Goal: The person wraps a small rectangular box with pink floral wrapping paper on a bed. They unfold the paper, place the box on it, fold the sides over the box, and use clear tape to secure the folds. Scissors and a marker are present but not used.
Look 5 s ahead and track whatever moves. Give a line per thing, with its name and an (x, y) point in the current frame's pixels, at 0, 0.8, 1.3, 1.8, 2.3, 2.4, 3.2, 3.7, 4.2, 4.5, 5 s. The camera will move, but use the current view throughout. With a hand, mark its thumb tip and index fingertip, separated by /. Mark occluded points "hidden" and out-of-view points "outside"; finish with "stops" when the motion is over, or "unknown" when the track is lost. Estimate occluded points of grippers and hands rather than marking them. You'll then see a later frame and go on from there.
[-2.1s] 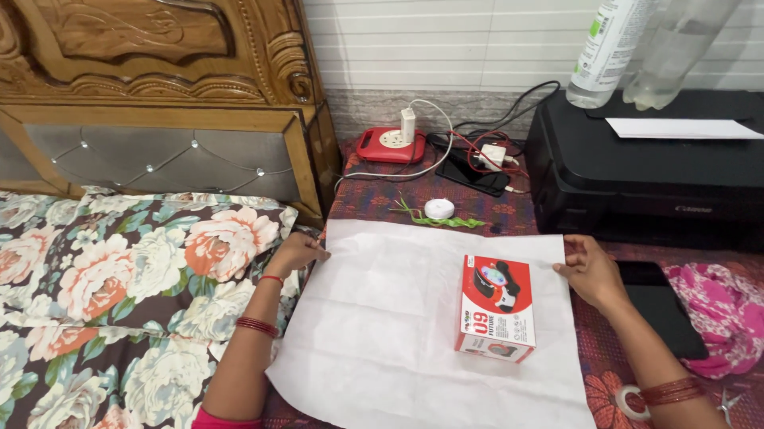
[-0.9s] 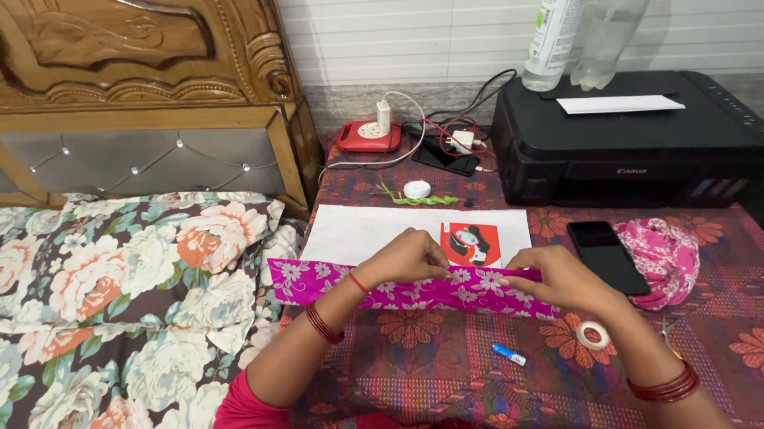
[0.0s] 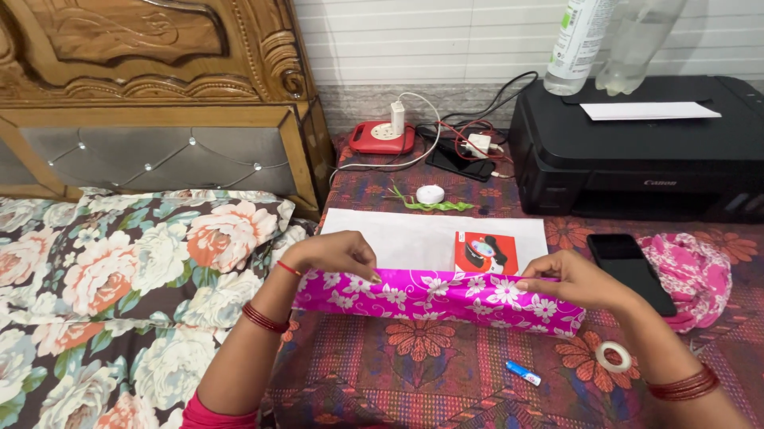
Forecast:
left hand: (374, 280)/(369, 282) (290, 236)/(290, 233) (500, 325)/(501, 279) (503, 311)/(497, 273) (503, 305)/(493, 271) (501, 305)/(493, 272) (497, 302)/(495, 273) (499, 306)/(497, 276) (497, 309)/(496, 272) (496, 314)/(496, 269) (496, 323)/(499, 271)
right hand: (522, 287)/(520, 292) (520, 283)/(516, 287) (527, 286)/(525, 291) (514, 218)/(514, 210) (475, 218)/(475, 212) (472, 218)/(473, 214) (488, 229)/(481, 224) (484, 227)/(477, 215) (494, 230)/(479, 226) (494, 233)/(480, 231) (490, 250)/(478, 238)

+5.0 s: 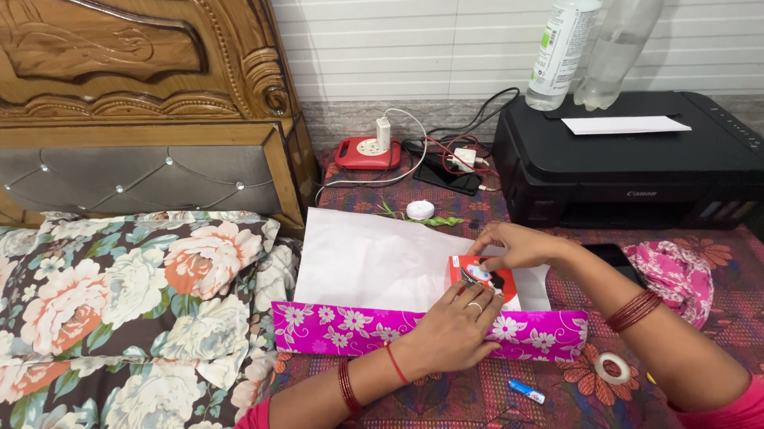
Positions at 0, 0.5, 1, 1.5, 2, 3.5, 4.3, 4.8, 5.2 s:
red and white smartwatch box: (483, 285) (484, 287) (484, 289) (486, 289) (490, 294) (494, 298) (495, 298) (490, 302) (490, 301)
left hand: (497, 348)/(498, 294) (500, 334)/(492, 324) (503, 323)/(493, 311) (506, 322)/(501, 315) (510, 327)/(504, 320) (502, 331)/(491, 271) (501, 336)/(495, 266) (489, 307)/(493, 274) (463, 284)/(476, 255)
right hand: (484, 270)/(472, 258) (486, 258)/(473, 253) (486, 257)/(476, 246) (483, 258)/(477, 251) (483, 259)/(474, 245) (521, 361)/(504, 266) (563, 318)/(552, 313) (484, 310)/(503, 252) (490, 299)/(488, 264)

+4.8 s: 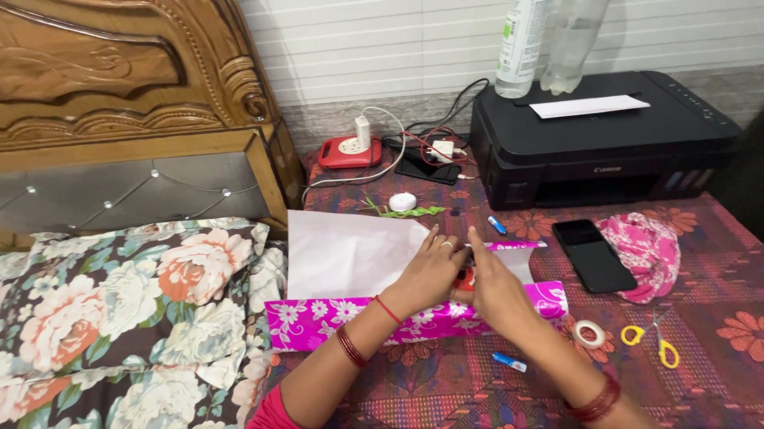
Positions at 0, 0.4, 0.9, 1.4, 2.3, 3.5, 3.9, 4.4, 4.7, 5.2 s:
left hand: (468, 283)/(470, 253) (443, 264)/(453, 237) (428, 248)/(428, 239) (389, 244)/(389, 237) (383, 311)/(382, 284) (453, 306)/(444, 290) (447, 291)/(441, 287) (454, 297)/(444, 260) (456, 299)/(451, 248) (457, 298)/(456, 247)
right hand: (462, 285)/(477, 230) (467, 274)/(463, 242) (470, 277)/(469, 241) (474, 280)/(465, 250) (472, 279)/(463, 250) (467, 280)/(462, 251) (463, 277)/(459, 254) (464, 291)/(462, 240) (463, 285)/(462, 251) (469, 281)/(464, 249)

